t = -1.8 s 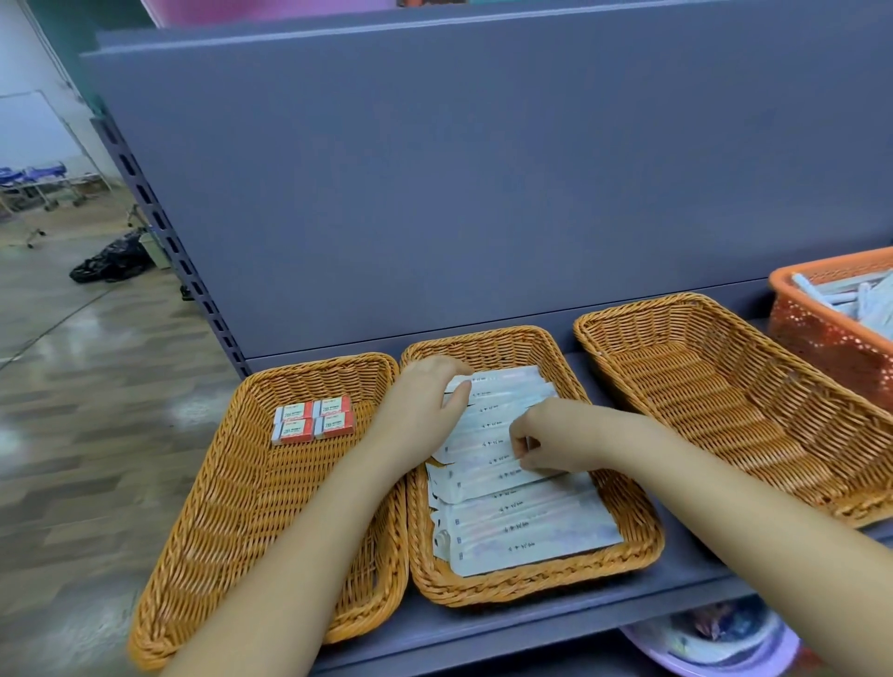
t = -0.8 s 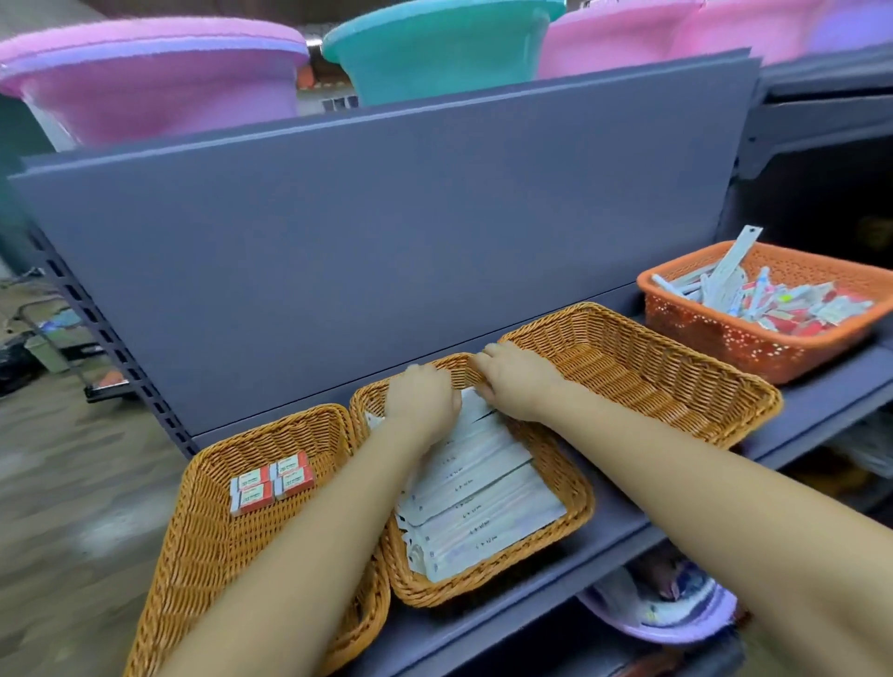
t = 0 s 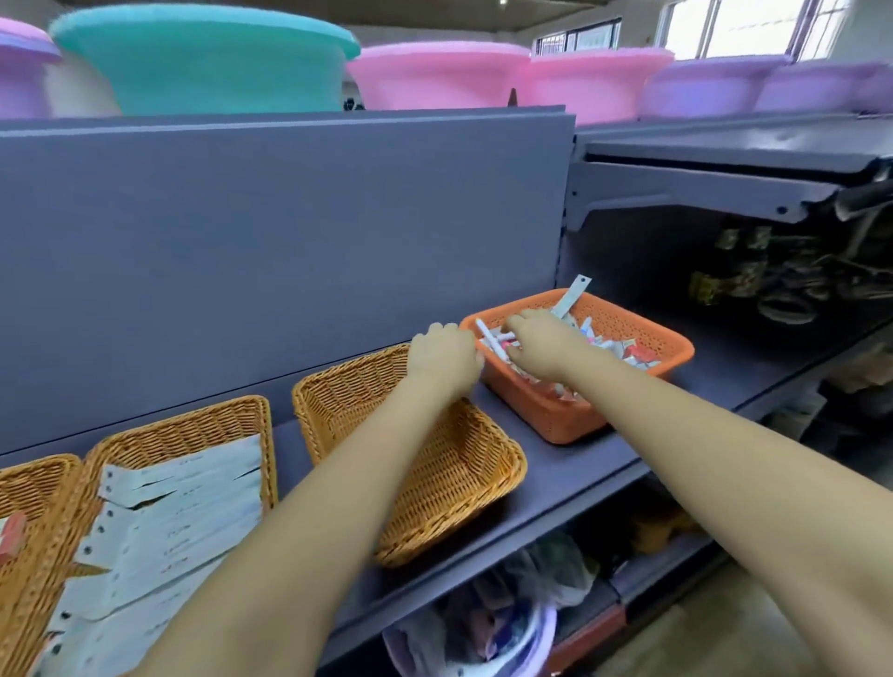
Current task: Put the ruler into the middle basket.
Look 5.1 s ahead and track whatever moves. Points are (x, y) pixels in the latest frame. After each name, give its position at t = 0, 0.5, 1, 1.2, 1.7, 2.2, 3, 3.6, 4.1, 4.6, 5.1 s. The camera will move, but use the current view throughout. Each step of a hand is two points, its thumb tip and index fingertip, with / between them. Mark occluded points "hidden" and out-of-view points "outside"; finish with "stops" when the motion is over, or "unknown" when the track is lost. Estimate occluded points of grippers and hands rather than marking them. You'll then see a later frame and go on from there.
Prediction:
bunch of white packaged rulers: (564, 307) (564, 307) (564, 307) (567, 316) (547, 317) (541, 319) (539, 304) (545, 282) (554, 311) (526, 321) (541, 296)
left hand: (473, 341)/(460, 337) (535, 330)/(522, 333) (556, 314)/(553, 314) (554, 324)/(553, 318) (544, 326)/(535, 335) (542, 348)/(540, 341) (545, 321)/(538, 326) (549, 289)/(541, 295) (571, 329)/(565, 329) (525, 322)/(527, 317) (547, 289)/(542, 279)
right hand: (510, 341)/(511, 333) (578, 331)/(571, 318) (588, 317)/(573, 317) (590, 320)/(582, 324) (588, 312)/(573, 311) (590, 316)/(579, 319) (588, 304)/(578, 303) (588, 303)/(578, 303) (587, 304)/(576, 302) (588, 316)/(574, 314) (584, 311)/(576, 313)

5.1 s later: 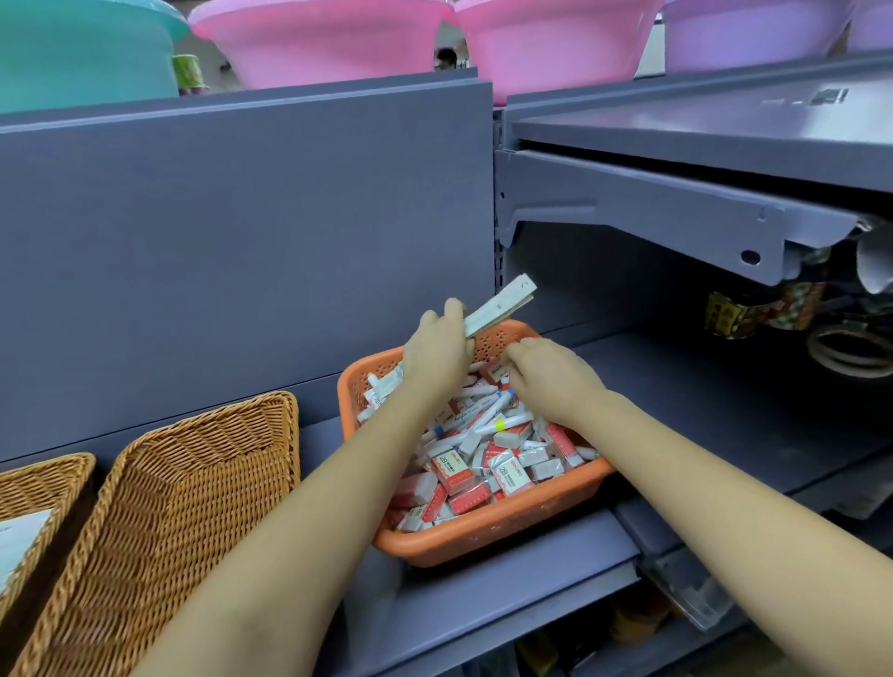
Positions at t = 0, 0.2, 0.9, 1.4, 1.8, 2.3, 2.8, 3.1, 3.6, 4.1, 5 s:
bunch of white packaged rulers: (453, 335) (461, 294) (386, 302) (105, 381) outside outside outside outside outside outside outside
left hand: (461, 327)/(458, 312) (472, 292)/(467, 306) (400, 301)/(395, 325) (125, 382)/(137, 403) outside outside outside outside outside outside outside
right hand: (508, 359)/(506, 359) (510, 359)/(503, 352) (448, 357)/(443, 353) (175, 432)/(194, 418) (20, 479)/(47, 469) outside outside outside outside outside outside

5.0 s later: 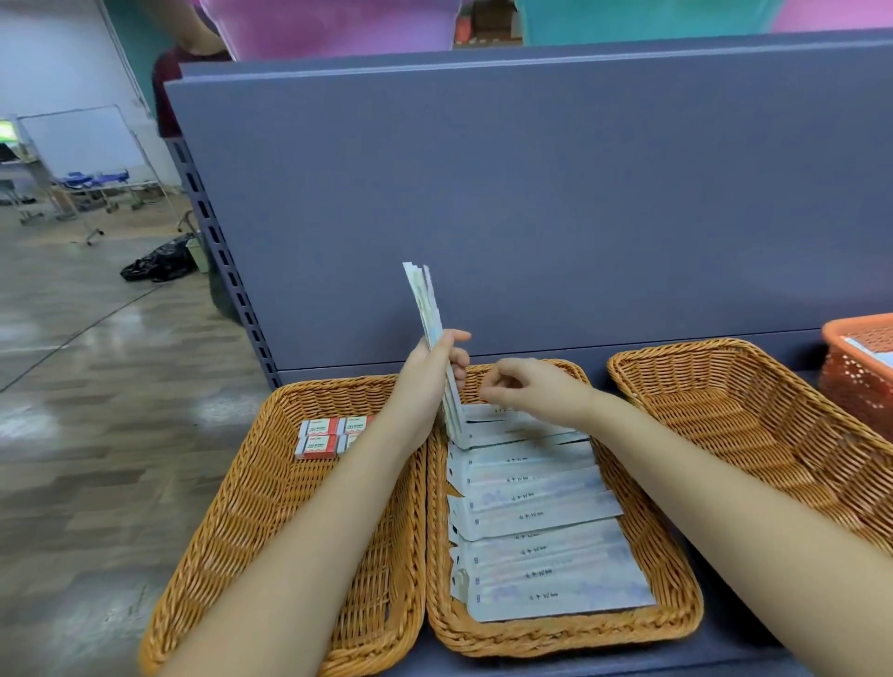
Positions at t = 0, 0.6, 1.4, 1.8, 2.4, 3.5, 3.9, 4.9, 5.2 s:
bunch of white packaged rulers: (438, 352) (451, 354) (425, 345) (435, 348) (441, 349) (437, 343) (448, 343) (454, 338) (455, 338)
white packaged ruler: hidden (472, 360) (510, 445) (510, 451) (507, 453) hidden hidden hidden hidden
white packaged ruler: hidden hidden hidden hidden hidden (533, 454) (515, 451) stops
left hand: (452, 330)/(470, 334) (468, 334)/(484, 333) (438, 330)/(461, 339) (448, 333)/(472, 341) (458, 334)/(472, 333) (451, 327)/(474, 340) (461, 330)/(486, 344) (464, 326)/(484, 333) (461, 325)/(487, 317)
right hand: (477, 390)/(478, 393) (478, 380)/(472, 386) (528, 424)/(525, 427) (514, 426)/(514, 420) (448, 376)/(451, 378) (536, 446)/(534, 459) (524, 460)/(530, 465) (459, 375)/(463, 391) (485, 369)/(483, 377)

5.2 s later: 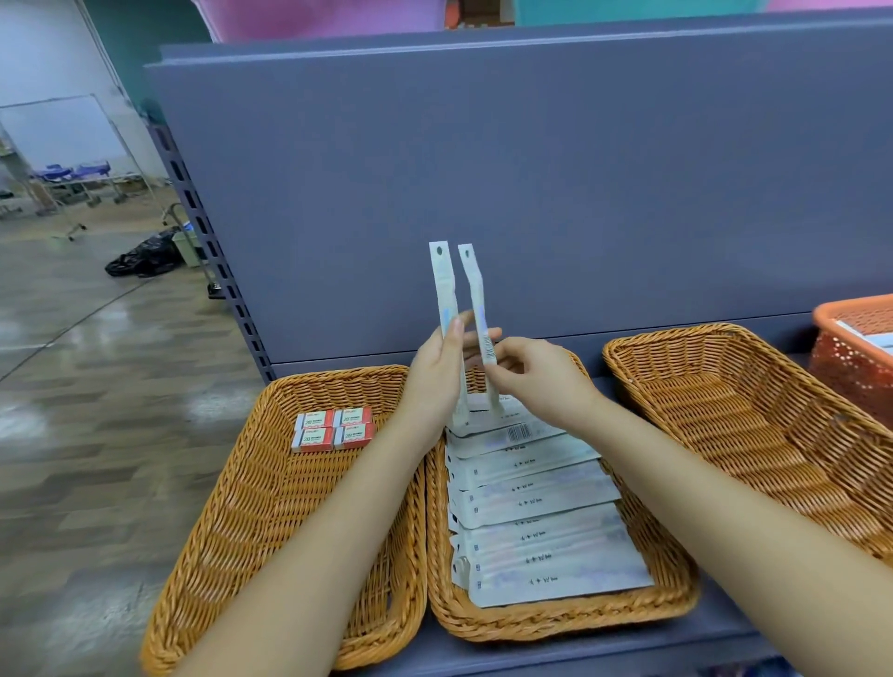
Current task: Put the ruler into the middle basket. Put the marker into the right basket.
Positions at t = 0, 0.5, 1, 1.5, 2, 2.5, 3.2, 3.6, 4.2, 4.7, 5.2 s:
bunch of white packaged rulers: (451, 327) (440, 325) (433, 322) (450, 330) (463, 326) (483, 337) (519, 501) (529, 515) (529, 515) hidden hidden
white packaged ruler: (481, 328) (531, 367) (524, 473) (528, 487) (532, 488) (532, 488) hidden hidden hidden hidden hidden
left hand: (456, 313)/(482, 305) (444, 316)/(479, 325) (439, 311)/(473, 326) (457, 318)/(490, 335) (470, 320)/(499, 329) (474, 320)/(512, 321) (478, 374)/(483, 375) (485, 381)/(488, 382) (549, 369)/(539, 362) (734, 362)/(698, 347) outside
right hand: (481, 357)/(479, 366) (544, 399)/(556, 394) (540, 448)/(539, 450) (523, 460)/(518, 464) (463, 378)/(459, 363) (474, 356)/(460, 369) (536, 483)/(528, 485) (521, 490)/(512, 485) (571, 357)/(575, 351) (759, 353)/(758, 341) outside

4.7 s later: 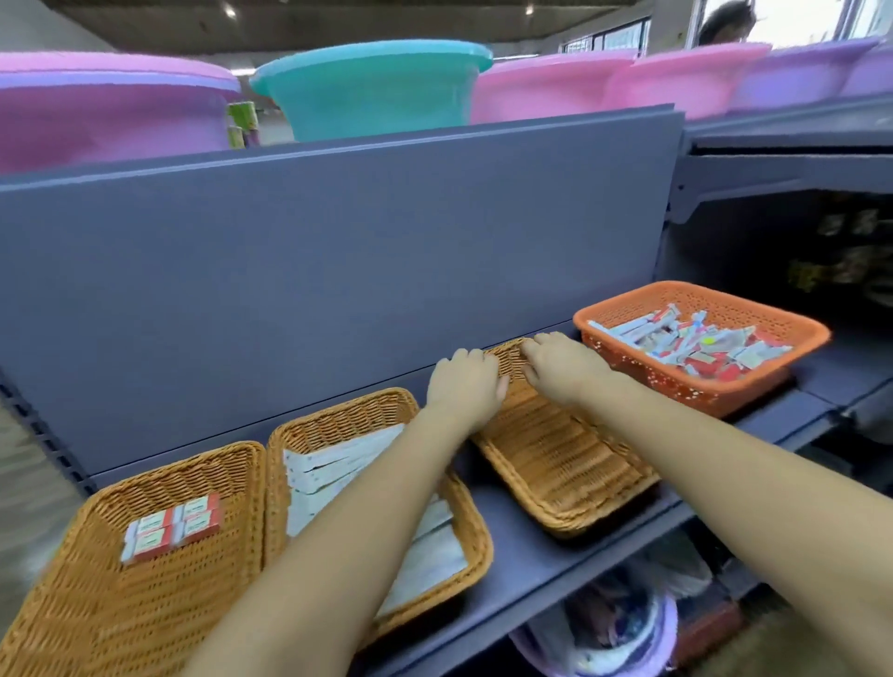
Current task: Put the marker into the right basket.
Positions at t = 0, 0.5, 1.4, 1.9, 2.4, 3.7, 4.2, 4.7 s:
bunch of white markers: hidden (640, 326) (646, 321) (637, 326) (643, 314) (635, 261) (560, 265) (433, 329)
left hand: (506, 370)/(486, 363) (634, 324)/(611, 318) (632, 330)/(616, 331) (619, 328)/(613, 326) (632, 326)/(628, 330) (645, 269)/(644, 274) (577, 270)/(575, 278) (460, 330)/(454, 344)
right hand: (522, 359)/(526, 350) (661, 331)/(656, 322) (677, 310)/(664, 298) (670, 311)/(658, 307) (686, 290)/(672, 289) (658, 297)/(645, 302) (587, 290)/(571, 290) (475, 324)/(458, 317)

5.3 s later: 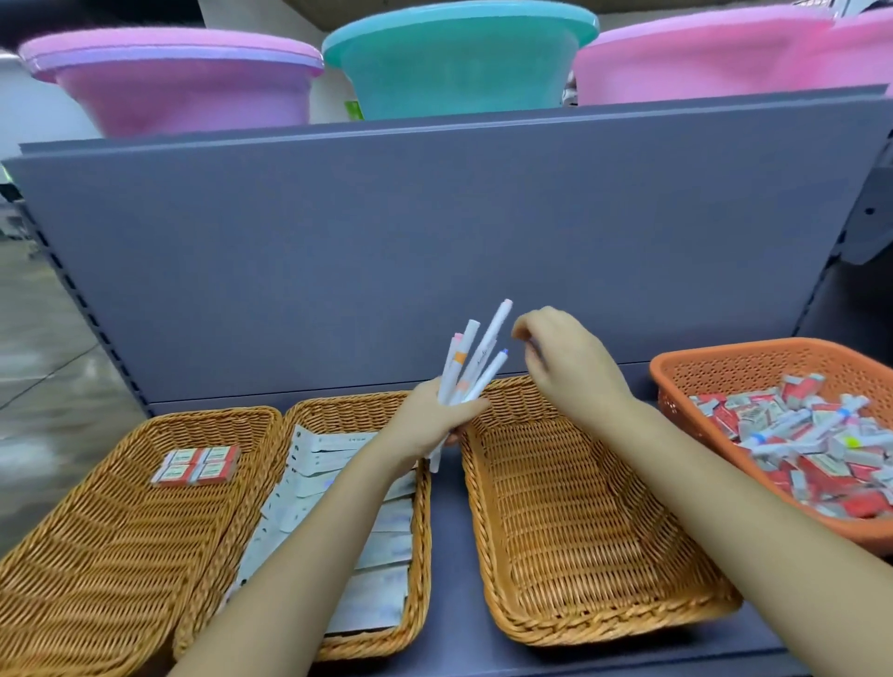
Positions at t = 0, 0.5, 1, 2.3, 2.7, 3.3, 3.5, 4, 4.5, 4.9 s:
bunch of white markers: (456, 380) (452, 375) (445, 371) (434, 372) (417, 365) (427, 367) (429, 367) (452, 369) (435, 370) (423, 365)
white marker with pink tip: hidden (508, 362) (520, 419) stops
white marker with blue band: hidden hidden hidden (473, 371) (521, 417) (522, 428) (521, 429) (528, 425) stops
white marker with green band: hidden hidden hidden hidden hidden hidden hidden (470, 369) (493, 378) (524, 433)
left hand: (490, 399)/(475, 402) (478, 401)/(465, 404) (472, 383)/(462, 390) (458, 356)/(463, 376) (436, 347)/(447, 364) (447, 349)/(456, 364) (450, 349)/(460, 365) (480, 353)/(490, 372) (454, 354)/(468, 375) (441, 347)/(454, 366)
right hand: (532, 338)/(515, 329) (559, 352)/(549, 347) (547, 400)/(535, 402) (519, 361)/(508, 351) (539, 400)/(538, 401) (537, 413)/(533, 412) (535, 418)/(533, 414) (490, 343)/(474, 333) (538, 376)/(525, 371) (550, 422)/(540, 421)

